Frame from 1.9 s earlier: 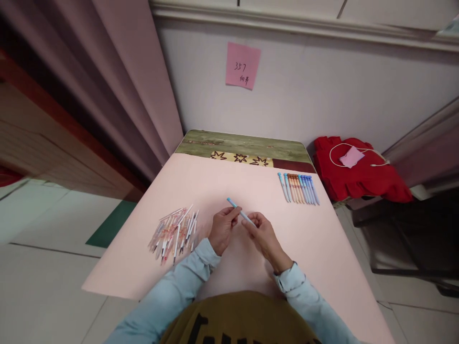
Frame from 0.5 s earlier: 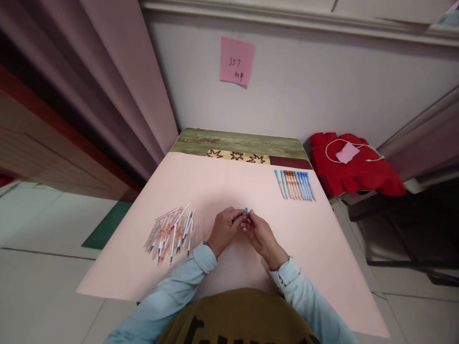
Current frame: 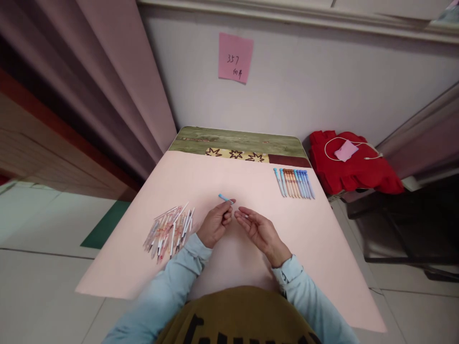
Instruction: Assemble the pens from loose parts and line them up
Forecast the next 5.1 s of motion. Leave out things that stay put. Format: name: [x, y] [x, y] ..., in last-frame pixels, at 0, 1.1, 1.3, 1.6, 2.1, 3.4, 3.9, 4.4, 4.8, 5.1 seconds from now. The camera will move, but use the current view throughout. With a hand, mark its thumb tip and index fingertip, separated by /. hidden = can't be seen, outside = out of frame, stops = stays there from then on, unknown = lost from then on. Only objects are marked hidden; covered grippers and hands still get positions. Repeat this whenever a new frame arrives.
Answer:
light blue pen: [231, 204] [235, 211] [236, 212] [237, 214] [247, 220] [238, 217] [248, 218] [240, 215] [239, 214] [239, 211]
blue pen cap: hidden [230, 220] [230, 223] [232, 224] [225, 214] [234, 224] [218, 211] [224, 215] [231, 218] [231, 218]
left hand: [232, 202]/[236, 201] [233, 208]/[235, 211] [236, 209]/[236, 214] [236, 211]/[236, 215] [225, 205]/[228, 204] [236, 213]/[237, 214] [219, 203]/[222, 202] [226, 205]/[229, 205] [233, 207]/[235, 208] [235, 205]/[236, 207]
right hand: [247, 215]/[243, 210] [240, 213]/[238, 210] [241, 214]/[237, 215] [240, 214]/[238, 216] [252, 219]/[250, 219] [240, 219]/[237, 219] [256, 217]/[256, 214] [249, 221]/[247, 217] [247, 221]/[245, 215] [243, 220]/[247, 221]

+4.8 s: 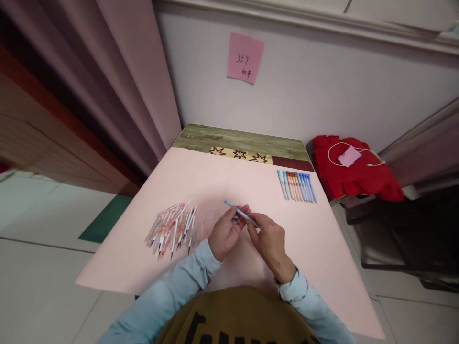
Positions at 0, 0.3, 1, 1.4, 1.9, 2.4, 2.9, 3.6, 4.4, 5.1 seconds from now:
light blue pen: [242, 214] [242, 211] [247, 210] [247, 213] [248, 214] [244, 213] [246, 217] [258, 218] [262, 214] [255, 213]
blue pen cap: [235, 218] [235, 218] [236, 219] [236, 219] [237, 220] hidden hidden hidden [242, 219] [235, 198]
left hand: [236, 207]/[239, 208] [240, 205]/[240, 207] [249, 210]/[252, 211] [249, 213]/[249, 213] [249, 214]/[252, 213] [243, 208]/[245, 210] [246, 210]/[247, 213] [254, 209]/[257, 214] [247, 216]/[248, 211] [235, 193]/[237, 195]
right hand: [251, 221]/[248, 216] [246, 220]/[251, 222] [258, 216]/[247, 222] [250, 226]/[248, 220] [257, 221]/[243, 220] [255, 218]/[246, 231] [251, 219]/[245, 230] [264, 221]/[257, 226] [266, 223]/[262, 226] [258, 225]/[256, 226]

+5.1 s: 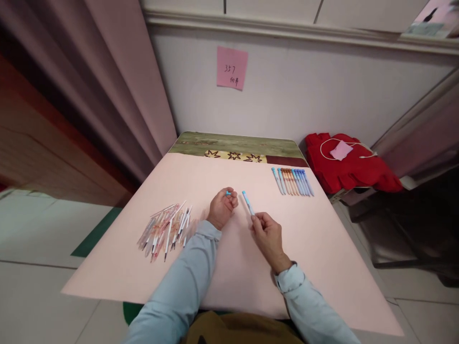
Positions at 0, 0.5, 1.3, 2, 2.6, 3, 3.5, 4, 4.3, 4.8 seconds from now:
light blue pen: [249, 205] [241, 207] [242, 208] [250, 202] [272, 179] stops
blue pen cap: [228, 193] [233, 194] [237, 198] [247, 189] [270, 172] stops
left hand: [228, 189]/[231, 190] [231, 187]/[235, 190] [236, 190]/[237, 193] [219, 184]/[235, 191] [218, 185]/[228, 191] [224, 187]/[230, 193] [219, 186]/[224, 190] [233, 195]/[234, 196] [245, 236]/[249, 237] [216, 251]/[219, 255]
right hand: [253, 219]/[252, 221] [248, 223]/[248, 226] [247, 221]/[246, 223] [255, 215]/[255, 216] [276, 186]/[278, 189] [275, 183]/[279, 185] [267, 184]/[271, 184] [237, 215]/[236, 217] [236, 195]/[235, 197] [224, 179]/[225, 181]

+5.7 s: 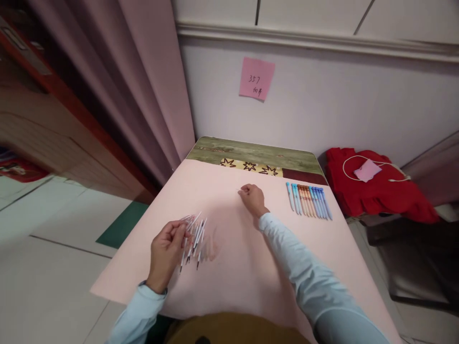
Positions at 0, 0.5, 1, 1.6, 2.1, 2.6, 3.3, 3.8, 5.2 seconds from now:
pile of loose pen parts: [190, 239] [190, 239] [190, 239] [190, 239] [190, 239] [190, 239] [189, 241] [208, 229] [213, 228]
left hand: [188, 226]/[187, 226] [169, 228]/[167, 218] [173, 231]/[176, 223] [167, 230]/[169, 226] [168, 230]/[170, 227] [167, 232]/[170, 230] [186, 267]/[180, 226] [213, 243]/[207, 217] [209, 225]/[206, 212]
right hand: [242, 192]/[243, 191] [237, 189]/[238, 190] [238, 189]/[238, 189] [291, 194]/[295, 194] [293, 196]/[298, 197] [233, 235]/[233, 240] [207, 272]/[217, 230] [207, 258]/[214, 223] [232, 223]/[226, 216]

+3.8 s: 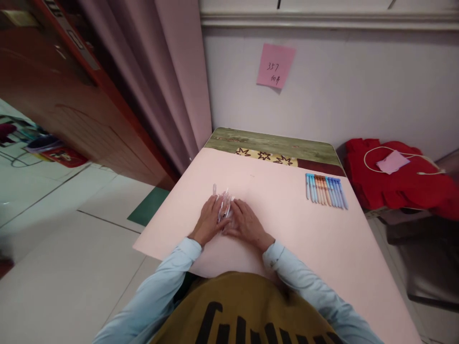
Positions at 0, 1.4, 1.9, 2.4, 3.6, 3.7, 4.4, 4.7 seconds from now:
left hand: [229, 220]/[223, 197] [226, 204]/[222, 193] [214, 199]/[217, 195] [220, 201]/[222, 201] [232, 222]/[232, 219] [230, 221]/[231, 219] [223, 217]/[225, 214] [218, 216]/[222, 211]
right hand: [224, 232]/[230, 203] [246, 204]/[241, 198] [263, 202]/[260, 199] [248, 199]/[252, 205] [257, 200]/[257, 206] [257, 200]/[257, 207] [259, 201]/[256, 201] [268, 199]/[264, 196]

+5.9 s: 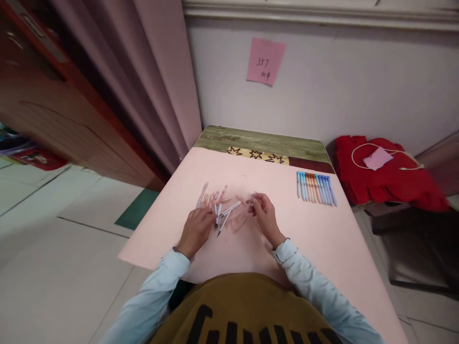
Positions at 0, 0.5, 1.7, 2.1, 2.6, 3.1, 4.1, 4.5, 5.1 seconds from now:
clear pen barrel: [249, 203] [258, 207] [253, 222] [252, 222] [253, 219] [267, 207] [258, 213] stops
white pen refill: hidden hidden hidden hidden [211, 212] [226, 201] [248, 227] [260, 230] [265, 224]
left hand: [211, 221]/[218, 218] [219, 219]/[224, 222] [215, 228]/[210, 229] [213, 228]/[209, 229] [209, 225]/[206, 231] [230, 211]/[226, 209] [246, 242]/[246, 243] [230, 230]/[231, 231] [235, 218]/[237, 218]
right hand: [252, 199]/[251, 198] [264, 202]/[262, 200] [254, 214]/[249, 218] [255, 217]/[248, 214] [254, 221]/[250, 215] [269, 213]/[262, 206] [250, 224]/[249, 230] [265, 222]/[264, 226] [265, 221]/[265, 225]

